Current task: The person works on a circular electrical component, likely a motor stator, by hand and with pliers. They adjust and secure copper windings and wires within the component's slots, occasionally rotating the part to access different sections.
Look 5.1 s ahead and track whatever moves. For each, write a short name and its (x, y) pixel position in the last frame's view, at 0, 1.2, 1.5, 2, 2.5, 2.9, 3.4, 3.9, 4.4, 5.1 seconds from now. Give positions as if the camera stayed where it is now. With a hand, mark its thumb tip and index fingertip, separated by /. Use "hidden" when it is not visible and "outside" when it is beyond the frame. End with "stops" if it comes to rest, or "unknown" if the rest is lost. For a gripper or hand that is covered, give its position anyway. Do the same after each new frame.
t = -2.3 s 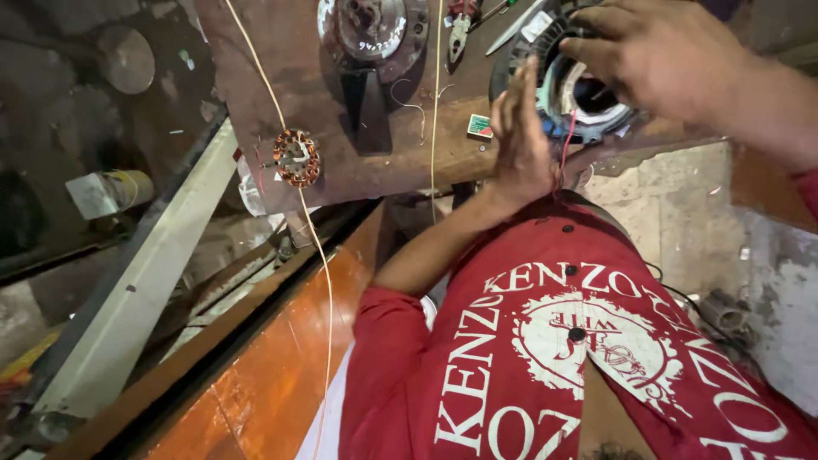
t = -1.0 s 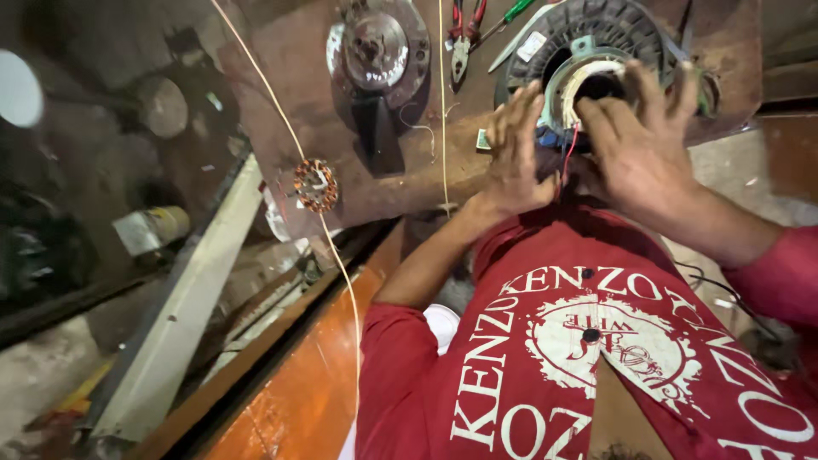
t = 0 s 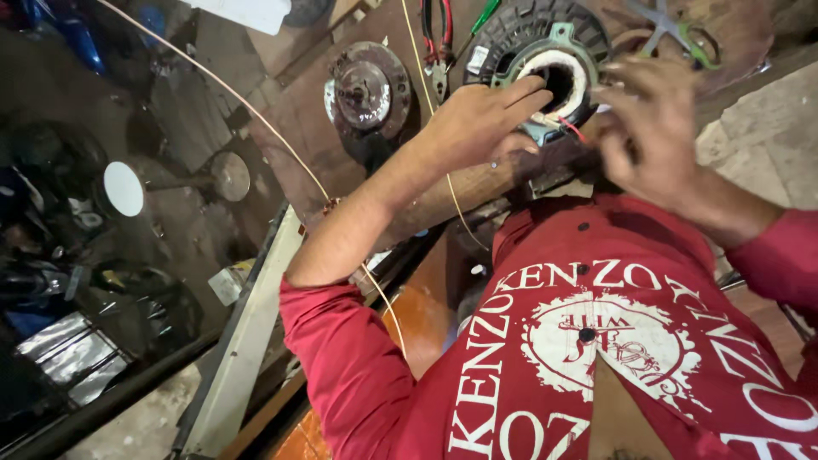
motor stator with pale green frame, copper windings and lead wires: (553, 84) (489, 111) stops
green-handled scissors: (665, 23) (642, 38) (656, 40) (746, 101) (737, 81) (730, 65) (646, 157) (602, 160) (588, 125) (617, 129)
left hand: (532, 139)/(538, 103) (568, 161)/(572, 154) (538, 166)/(543, 150) (466, 176)/(458, 171) (446, 179)/(441, 170) (453, 197)/(440, 194) (519, 133)/(507, 122) (518, 130)/(519, 113) (511, 121)/(518, 109) (520, 136)/(516, 108)
right hand: (593, 121)/(592, 89) (609, 86)/(671, 8) (644, 65)/(684, 10) (729, 138)/(727, 105) (698, 61)/(693, 21) (706, 98)/(703, 81) (639, 208)/(611, 122) (592, 217)/(587, 129) (585, 163)/(605, 95) (616, 192)/(612, 106)

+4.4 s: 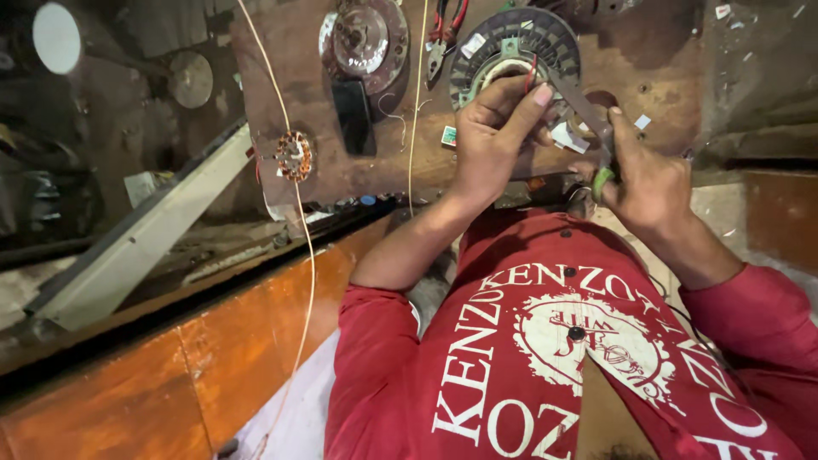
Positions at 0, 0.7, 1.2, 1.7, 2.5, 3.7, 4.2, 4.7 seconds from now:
motor stator with pale green frame, copper windings and lead wires: (514, 83) (514, 83) (514, 83) (514, 83) (514, 83) (514, 83) (521, 53) (507, 60)
green-handled scissors: (597, 133) (623, 140) (614, 138) (613, 143) (647, 92) hidden (617, 92) (617, 92)
left hand: (541, 95)/(549, 86) (544, 112)/(548, 86) (544, 109)/(548, 90) (548, 104)/(545, 77) (559, 109)/(565, 91) (532, 176)/(540, 148) (511, 91)/(512, 59) (511, 80)/(490, 29)
right hand: (580, 172)/(621, 108) (604, 203)/(624, 120) (603, 183)/(621, 113) (601, 193)/(616, 124) (637, 134)/(663, 85) (594, 82)/(586, 44) (528, 87)/(526, 51) (532, 67)/(512, 33)

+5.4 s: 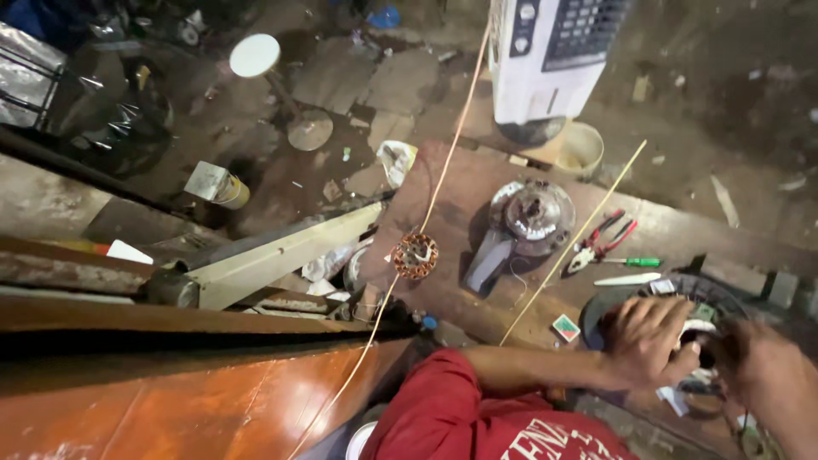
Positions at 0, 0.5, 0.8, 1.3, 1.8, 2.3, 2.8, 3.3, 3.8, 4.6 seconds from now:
motor stator with pale green frame, copper windings and lead wires: (694, 345) (702, 353) (697, 361) (683, 382) outside outside outside outside outside (607, 452)
left hand: (695, 351)/(682, 309) (694, 363)/(687, 307) (678, 351)/(680, 298) (608, 337)/(631, 328) (569, 383)/(622, 416) (593, 389)/(638, 428) (601, 392)/(628, 396) (610, 396)/(616, 450) (549, 367)/(635, 420) (545, 355)/(638, 418)
right hand: (709, 345)/(719, 336) (693, 333)/(717, 321) (657, 353)/(683, 340) (666, 393)/(684, 387) outside outside/(626, 458) outside/(631, 456) outside outside outside

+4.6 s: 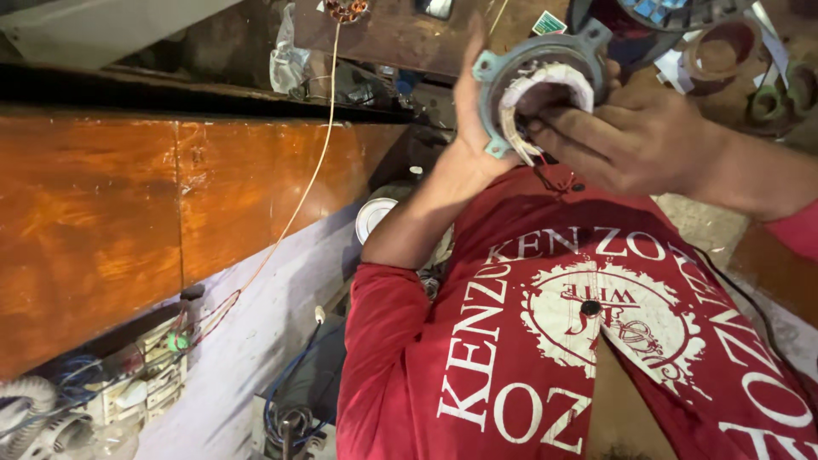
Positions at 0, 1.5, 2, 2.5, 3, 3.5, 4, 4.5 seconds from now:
motor stator with pale green frame, copper windings and lead wires: (544, 100) (522, 116) (530, 163) (543, 172) (543, 167) (543, 160) (542, 161) (527, 203)
left hand: (465, 25)/(584, 44) (424, 119)/(520, 56) (457, 191)/(563, 111) (463, 198)/(565, 127) (463, 185)/(566, 125) (457, 169)/(567, 117) (459, 168)/(566, 119) (442, 217)/(565, 163)
right hand: (571, 144)/(536, 128) (552, 126)/(586, 66) (572, 166)/(582, 142) (580, 178)/(600, 144) (572, 171)/(573, 168) (566, 171)/(598, 141) (571, 181)/(580, 162) (557, 214)/(582, 212)

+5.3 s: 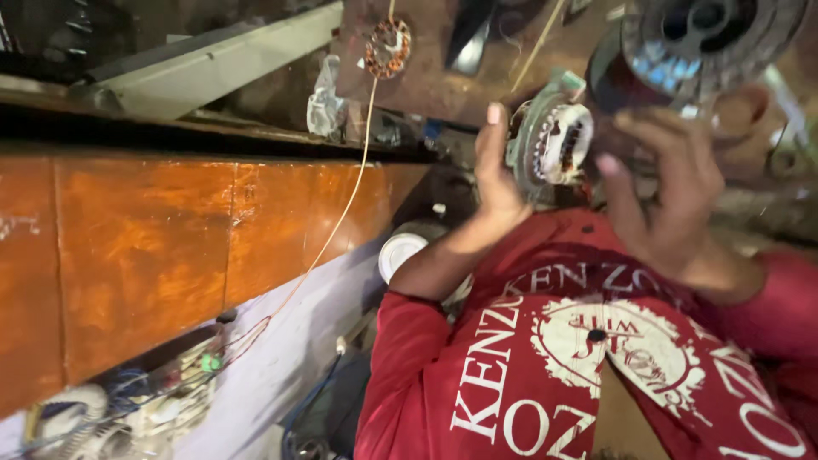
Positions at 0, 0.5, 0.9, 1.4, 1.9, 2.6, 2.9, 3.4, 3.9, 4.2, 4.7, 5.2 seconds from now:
motor stator with pale green frame, copper windings and lead wires: (552, 141) (587, 135) (562, 136) (563, 136) (563, 162) (583, 187) (594, 200) (609, 204) (581, 163) (582, 157) (582, 164) (569, 164)
left hand: (498, 117)/(536, 98) (470, 139)/(489, 93) (496, 128)/(559, 109) (532, 142)/(552, 133) (531, 145)/(564, 133) (558, 118)/(606, 131) (571, 132)/(620, 165) (604, 155)/(639, 189) (534, 130)/(572, 131) (534, 122)/(574, 130) (538, 122)/(584, 129) (522, 121)/(569, 127)
right hand: (593, 161)/(619, 120) (612, 148)/(592, 110) (589, 148)/(605, 105) (566, 137)/(550, 97) (582, 154)/(567, 126) (588, 183)/(557, 168) (599, 200)/(569, 202) (618, 214)/(593, 221) (578, 235)/(586, 194) (573, 209)/(570, 186) (607, 212)/(572, 192) (610, 208)/(575, 190)

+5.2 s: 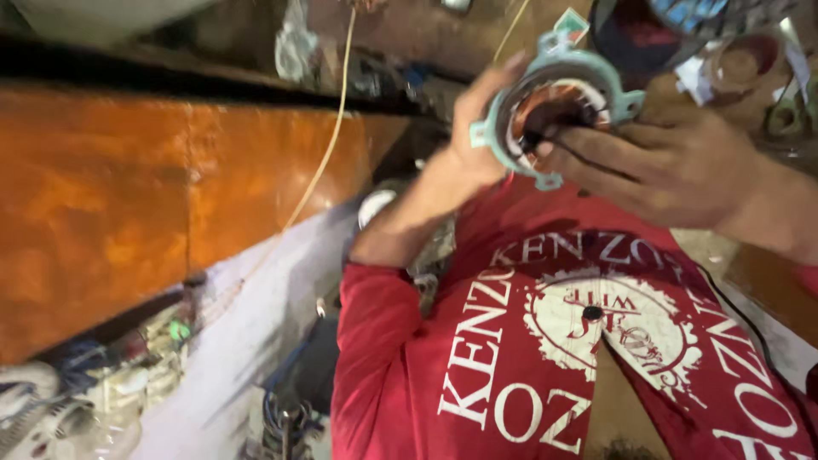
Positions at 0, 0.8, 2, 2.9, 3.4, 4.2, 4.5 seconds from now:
motor stator with pale green frame, copper windings and lead wires: (559, 119) (558, 105) (550, 115) (591, 98) (596, 123) (586, 129) (606, 106)
left hand: (509, 67)/(562, 75) (485, 116)/(551, 46) (478, 133)/(534, 48) (539, 45)/(596, 56) (562, 45)/(607, 68) (554, 58)/(603, 63) (545, 59)/(585, 60)
right hand: (602, 170)/(565, 149) (588, 97)/(599, 59) (596, 115)/(616, 105) (587, 168)/(585, 127) (615, 130)/(578, 88) (617, 149)/(624, 103) (565, 181)/(589, 142)

